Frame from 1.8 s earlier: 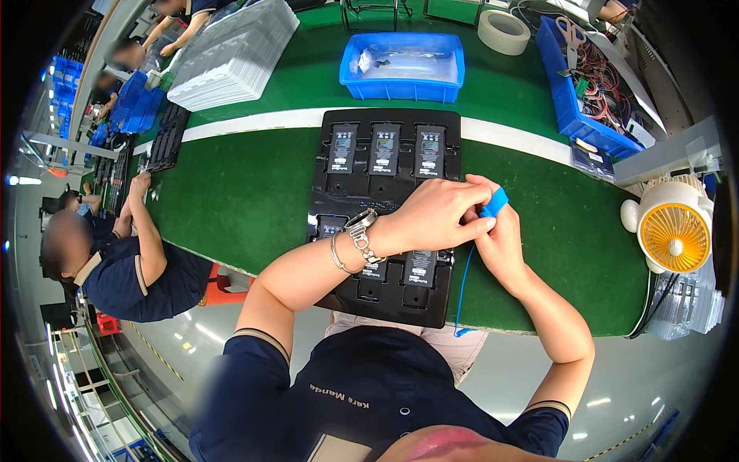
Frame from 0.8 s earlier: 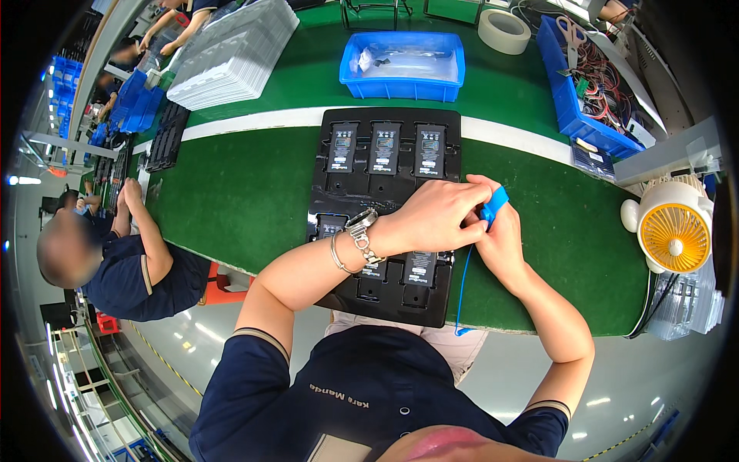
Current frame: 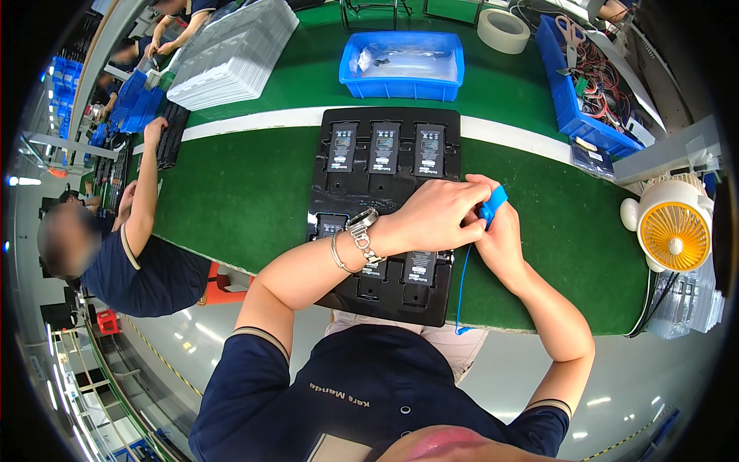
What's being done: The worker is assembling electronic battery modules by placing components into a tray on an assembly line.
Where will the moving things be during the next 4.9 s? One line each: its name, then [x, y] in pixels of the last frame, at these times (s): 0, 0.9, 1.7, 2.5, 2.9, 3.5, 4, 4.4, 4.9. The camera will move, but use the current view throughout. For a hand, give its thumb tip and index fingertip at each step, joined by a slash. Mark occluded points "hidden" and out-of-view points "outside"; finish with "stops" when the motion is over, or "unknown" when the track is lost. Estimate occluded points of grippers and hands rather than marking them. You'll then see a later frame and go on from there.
blue anti-static wrist strap with cord: [494, 203] [501, 209] [497, 223] [490, 229] [486, 233] [492, 216] [493, 214] [487, 192] [502, 231]
left hand: [477, 227]/[477, 207] [492, 218]/[487, 224] [496, 250]/[477, 237] [485, 223]/[472, 224] [486, 225]/[469, 226] [491, 237]/[479, 226] [490, 231]/[480, 220] [484, 196]/[485, 197] [487, 258]/[478, 232]
right hand: [470, 217]/[470, 180] [472, 215]/[466, 206] [459, 247]/[454, 210] [457, 248]/[458, 225] [457, 254]/[453, 227] [463, 234]/[451, 189] [458, 229]/[457, 187] [468, 225]/[478, 192] [466, 247]/[482, 220]

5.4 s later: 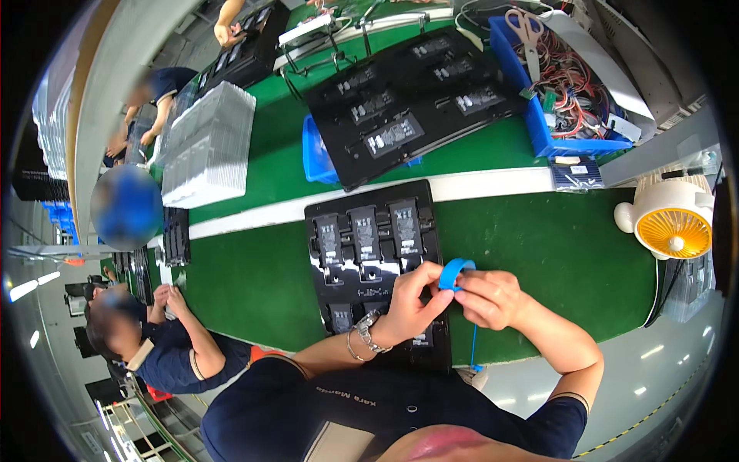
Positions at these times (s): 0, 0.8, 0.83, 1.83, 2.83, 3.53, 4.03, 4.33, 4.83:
blue anti-static wrist strap with cord: [455, 274] [467, 262] [470, 259] [544, 219] stops
black six-slot battery tray: [410, 95] [410, 95] [410, 95] [410, 95] [358, 236] [365, 289] [393, 269] [374, 290] [376, 274]
black phone battery: [431, 47] [431, 47] [431, 47] [431, 47] [363, 156] [359, 203] [374, 194] [344, 225] [343, 215]
black phone battery: [453, 70] [453, 70] [453, 70] [453, 70] [394, 200] [387, 243] [399, 215] [360, 238] [362, 223]
left hand: [452, 291]/[448, 280] [468, 274]/[463, 258] [470, 273]/[465, 257] [369, 188]/[378, 179] [343, 315]/[347, 302] [372, 378]/[378, 356] [361, 404]/[383, 392] [327, 303]/[314, 275] [334, 276]/[308, 249]
right hand: [466, 298]/[457, 293] [490, 268]/[480, 257] [494, 266]/[483, 255] [507, 214]/[512, 211] [509, 207]/[505, 196] [468, 227]/[464, 201] [439, 195]/[428, 173] [405, 185]/[411, 158] [401, 176]/[413, 154]

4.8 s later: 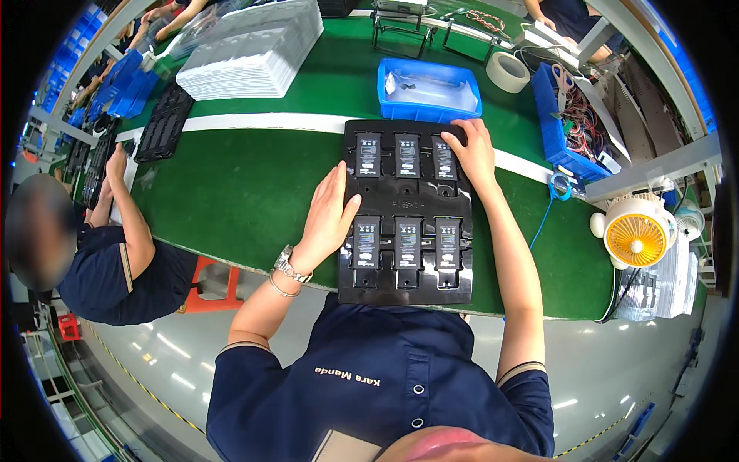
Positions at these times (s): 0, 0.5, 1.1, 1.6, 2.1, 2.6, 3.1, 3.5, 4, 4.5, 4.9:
black six-slot battery tray: [406, 206] [411, 211] [426, 223] stops
black phone battery: [368, 155] [374, 160] [390, 172] [395, 178] [397, 158] [404, 180] [394, 187] [394, 179] [396, 181] [407, 193] [404, 193]
black phone battery: [406, 156] [413, 161] [428, 173] [429, 175] [429, 168] stops
left hand: [356, 200]/[339, 164] [363, 205]/[347, 168] [384, 208]/[382, 166] [390, 196]/[398, 169] [397, 165]/[399, 148] [416, 176]/[423, 171] [409, 180]/[412, 170] [410, 186]/[413, 171] [415, 192]/[412, 170] [420, 202]/[413, 171] [419, 205]/[412, 175]
right hand: [444, 135]/[456, 125] [451, 142]/[462, 132] [477, 152]/[475, 141] [482, 159]/[481, 143] [481, 140]/[490, 120] [454, 116]/[471, 115] [469, 132]/[480, 114] [438, 174]/[435, 167] [422, 192]/[419, 181] [424, 199]/[426, 195] [471, 193]/[466, 191]

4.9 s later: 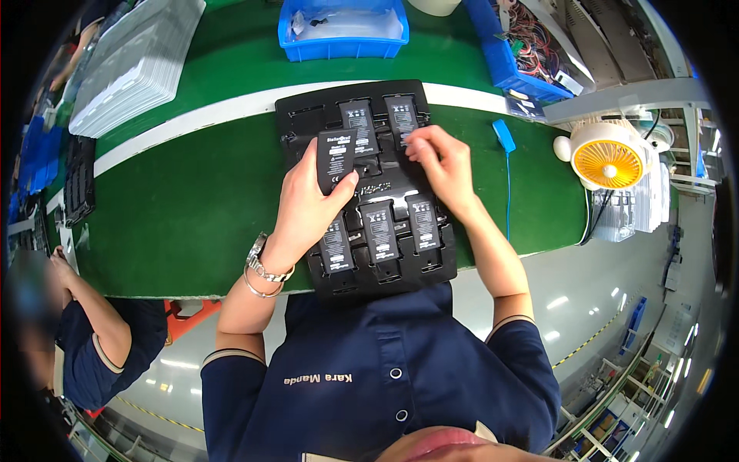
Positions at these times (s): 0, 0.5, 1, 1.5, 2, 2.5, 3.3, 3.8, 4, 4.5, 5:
black phone battery: [336, 161] [344, 161] [337, 158] [350, 163] [353, 167] [341, 159] [301, 133] [318, 137] [316, 139] [307, 133] [307, 133]
black phone battery: [359, 127] [359, 127] [359, 127] [359, 127] [359, 127] [359, 127] [359, 127] [357, 120] [378, 127] [365, 171] [346, 153]
left hand: [356, 177]/[339, 142] [365, 182]/[352, 143] [353, 178]/[335, 139] [360, 183]/[331, 140] [364, 184]/[337, 143] [358, 178]/[332, 142] [299, 131]/[303, 118] [320, 163]/[319, 127] [318, 164]/[318, 124] [367, 183]/[361, 154] [362, 178]/[345, 141]
right hand: [414, 142]/[408, 141] [501, 105]/[499, 107] [363, 172]/[365, 163] [367, 173]/[369, 169] [367, 173]/[369, 171] [363, 168]/[363, 168] [377, 133]/[378, 110] [375, 140]/[368, 122] [384, 125]/[379, 113] [366, 153]/[360, 142] [372, 145]/[366, 136]

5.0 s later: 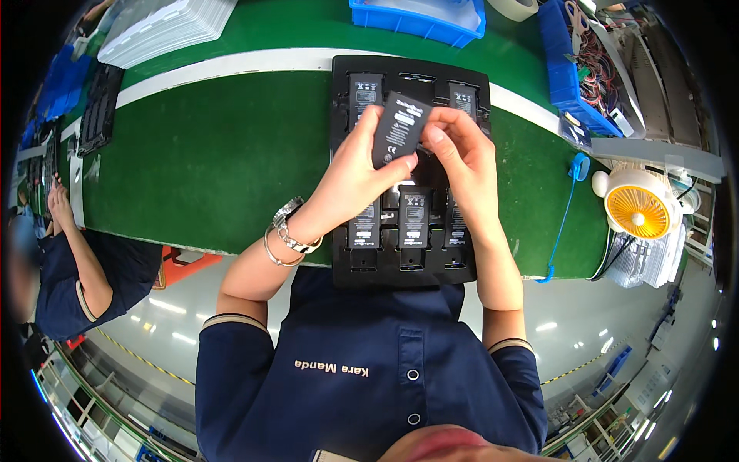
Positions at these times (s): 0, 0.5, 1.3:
left hand: [411, 161]/[401, 118] [402, 155]/[387, 115] [410, 160]/[393, 119]
right hand: [431, 130]/[425, 119] [415, 145]/[417, 143] [418, 148]/[420, 146]

